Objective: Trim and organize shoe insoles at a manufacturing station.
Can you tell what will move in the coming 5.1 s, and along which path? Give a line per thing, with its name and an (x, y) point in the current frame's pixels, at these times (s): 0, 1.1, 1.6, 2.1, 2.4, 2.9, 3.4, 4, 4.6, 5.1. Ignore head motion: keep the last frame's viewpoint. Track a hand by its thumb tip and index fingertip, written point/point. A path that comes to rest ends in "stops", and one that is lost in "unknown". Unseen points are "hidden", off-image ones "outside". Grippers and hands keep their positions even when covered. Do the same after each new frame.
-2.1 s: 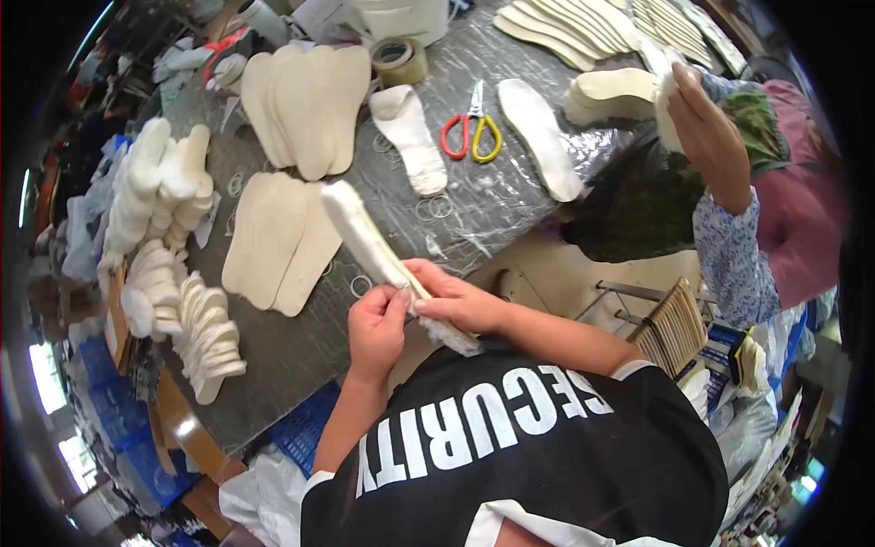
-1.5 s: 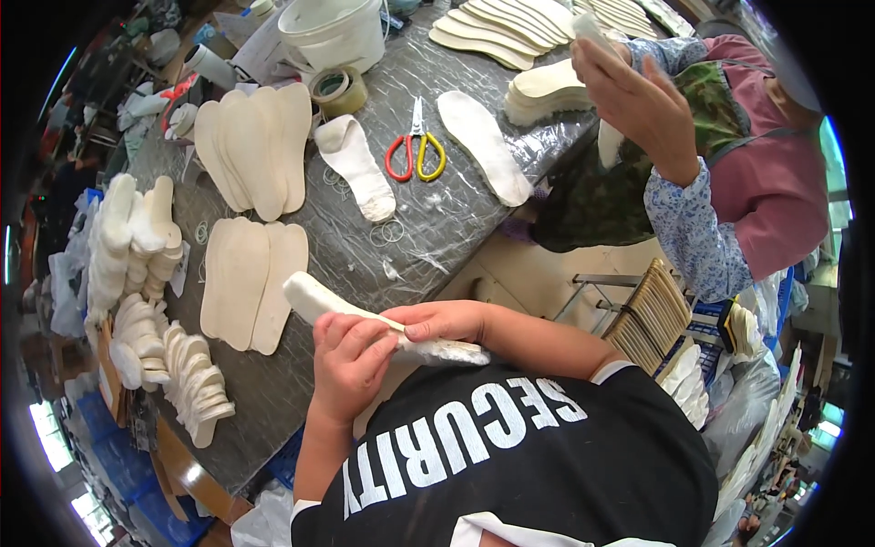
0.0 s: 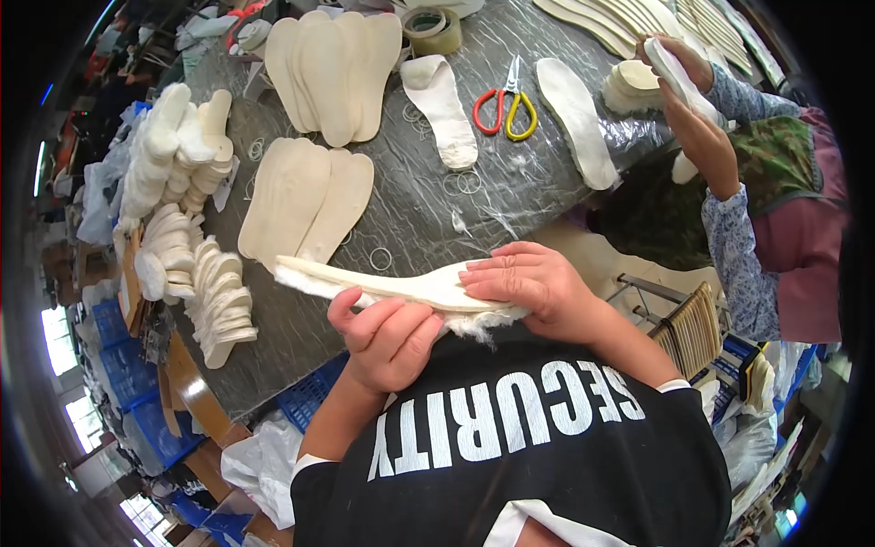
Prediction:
cream fleece-lined insole: (403, 291) (412, 291) (421, 293) (441, 302) (443, 297) (472, 272) (472, 272) (452, 242) (446, 219) (491, 215)
left hand: (431, 321)/(432, 321) (403, 318)/(370, 318) (340, 317)/(325, 300) (411, 318)/(423, 285) (404, 314)/(415, 300) (449, 296)/(430, 248) (457, 281)/(452, 269) (454, 197)/(452, 196) (427, 131)/(427, 143) (484, 235)/(453, 201)
right hand: (498, 302)/(474, 292) (530, 282)/(514, 277) (526, 281)/(515, 271) (501, 294)/(482, 281) (483, 296)/(482, 263) (503, 271)/(503, 250) (481, 284)/(473, 262) (469, 186)/(451, 207) (461, 157)/(443, 172) (524, 210)/(491, 178)

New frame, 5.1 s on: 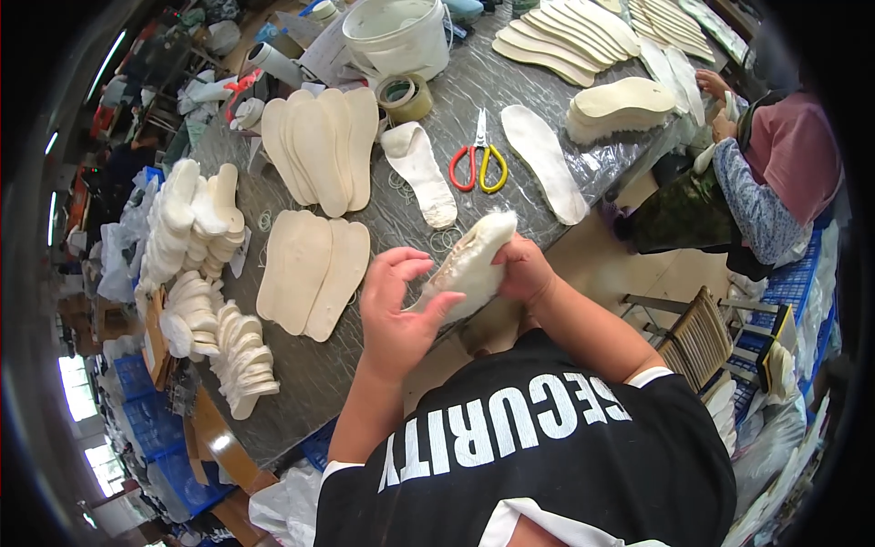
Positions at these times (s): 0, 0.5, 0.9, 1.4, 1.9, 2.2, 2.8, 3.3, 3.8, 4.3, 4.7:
cream fleece-lined insole: (465, 269) (420, 289) (445, 214) (465, 258) (495, 263) (510, 272) (492, 271) (495, 260) (502, 272) (499, 269) (508, 270)
left hand: (453, 290)/(423, 265) (429, 319)/(446, 307) (418, 284)/(413, 277) (452, 296)/(449, 305) (475, 318)/(469, 312) (477, 315)/(482, 319) (474, 325)/(477, 318) (471, 312)/(465, 300) (459, 306)/(467, 311) (458, 301)/(456, 311) (472, 307)/(462, 300)
right hand: (493, 261)/(461, 236) (502, 241)/(445, 251) (480, 275)/(444, 256) (488, 284)/(456, 265) (498, 305)/(473, 279) (507, 313)/(494, 297) (494, 306)/(473, 282) (487, 297)/(475, 269) (496, 288)/(480, 268) (488, 286)/(481, 265) (494, 291)/(489, 264)

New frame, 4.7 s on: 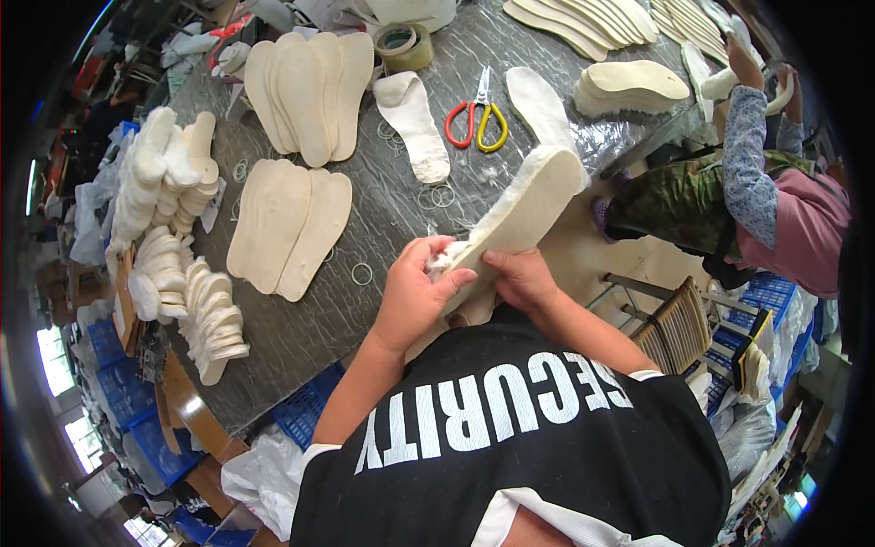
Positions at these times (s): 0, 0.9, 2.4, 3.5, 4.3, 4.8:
cream fleece-lined insole: (503, 232) (503, 236) (624, 183) (596, 200) (612, 200) (614, 201)
scissors with red and yellow handles: (480, 111) (480, 111) (525, 186) (501, 251) (510, 261) (514, 258)
left hand: (463, 269)/(451, 261) (455, 251)/(457, 263) (530, 206)/(519, 202) (487, 284)/(474, 261) (500, 296)/(486, 275) (506, 296)/(494, 270)
right hand: (485, 254)/(482, 225) (490, 270)/(474, 239) (615, 192)/(609, 176) (569, 218)/(564, 195) (566, 226)/(566, 196) (570, 225)/(575, 196)

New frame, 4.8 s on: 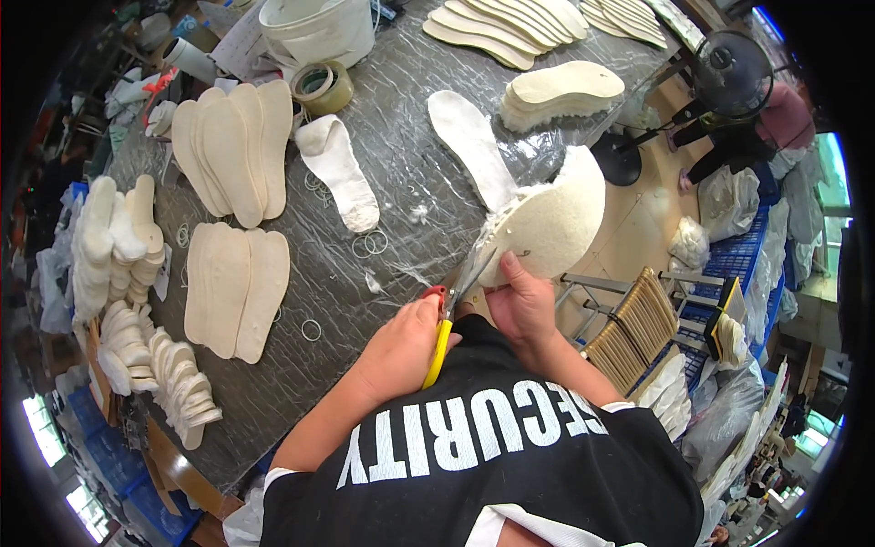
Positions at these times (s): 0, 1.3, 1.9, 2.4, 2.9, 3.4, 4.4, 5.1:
cream fleece-lined insole: (550, 223) (537, 228) (542, 225) (540, 227) (547, 226) (539, 227) (524, 231) hidden
scissors with red and yellow handles: (448, 306) (448, 313) (445, 311) (450, 318) (454, 318) (455, 317) (408, 274) (422, 314)
left hand: (451, 337)/(435, 313) (446, 334)/(434, 320) (447, 337)/(431, 318) (451, 342)/(438, 328) (454, 343)/(443, 332) (463, 340)/(455, 331) (445, 301)/(423, 285) (416, 339)/(408, 319)
right hand: (506, 256)/(509, 224) (489, 273)/(496, 237) (500, 272)/(507, 232) (497, 279)/(505, 240) (497, 281)/(507, 244) (498, 276)/(503, 240) (504, 284)/(488, 235) unknown

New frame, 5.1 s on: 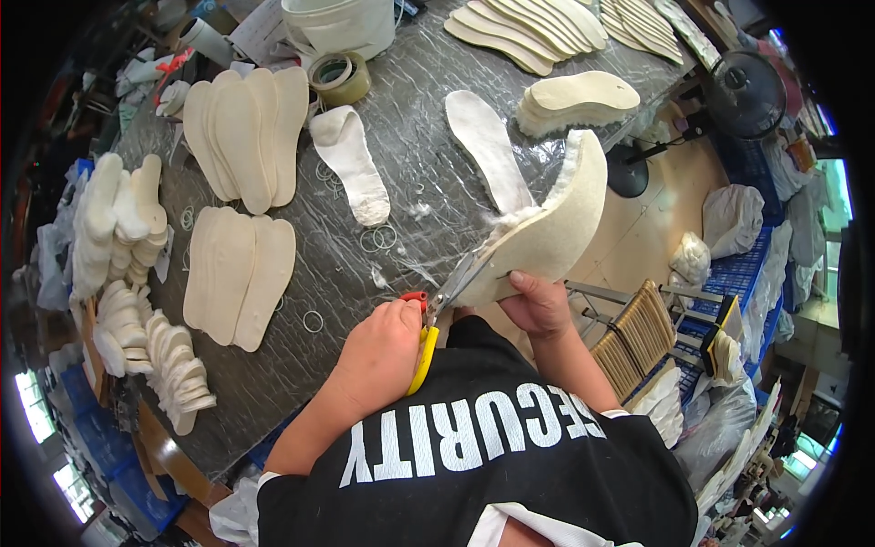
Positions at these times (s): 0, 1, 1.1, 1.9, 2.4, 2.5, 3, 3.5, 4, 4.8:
cream fleece-lined insole: hidden (541, 233) (541, 233) (539, 235) (534, 234) (529, 233) (523, 239) (502, 263) (503, 270) (537, 250)
scissors with red and yellow handles: (432, 312) (435, 316) (435, 316) (439, 320) (439, 321) (439, 320) (438, 325) (419, 250) (413, 248) (417, 327)
left hand: (420, 337)/(413, 316) (436, 340)/(422, 316) (435, 341)/(422, 316) (437, 343)/(427, 318) (439, 343)/(430, 325) (439, 341)/(431, 321) (443, 352)/(443, 329) (457, 292)/(443, 262) (450, 275)/(436, 255) (410, 353)/(392, 338)

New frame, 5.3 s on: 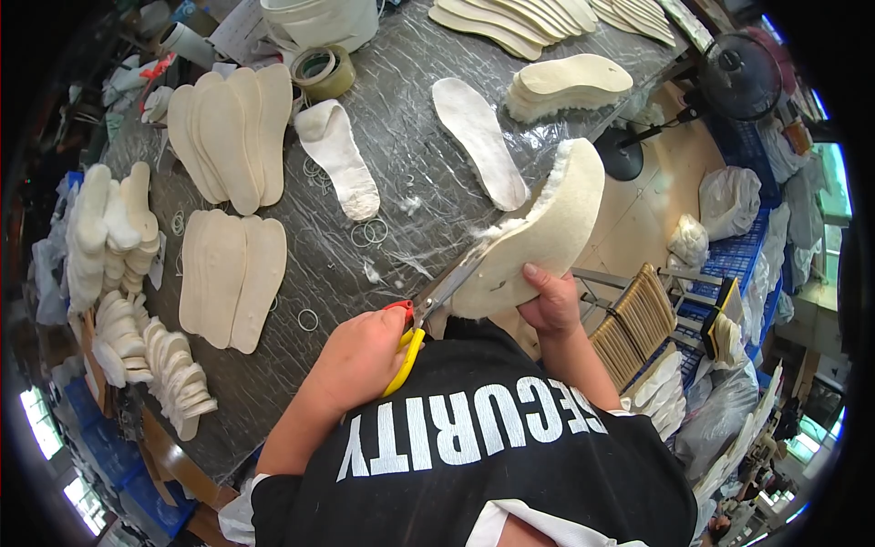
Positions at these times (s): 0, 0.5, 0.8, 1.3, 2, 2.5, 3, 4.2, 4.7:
cream fleece-lined insole: (540, 239) (507, 247) (490, 253) (468, 286) (478, 299) (451, 278) (490, 258) (551, 251) (544, 246)
scissors with red and yellow handles: (418, 319) (407, 248) (403, 252) (410, 270) (394, 272) (392, 266) (380, 263) (413, 327) (412, 322)
left hand: (415, 346)/(395, 332) (449, 286)/(435, 266) (448, 288)/(433, 264) (452, 314)/(437, 289) (445, 307)/(433, 286) (444, 296)/(428, 275) (425, 288)/(417, 271) (394, 364)/(380, 346) (389, 351)/(382, 334)
right hand: (526, 269)/(522, 228) (503, 290)/(483, 250) (489, 288)/(466, 251) (470, 327)/(460, 284) (485, 307)/(495, 254) (466, 279)/(470, 240) (505, 263)/(476, 246) (543, 278)/(540, 245) (538, 275)/(532, 232)

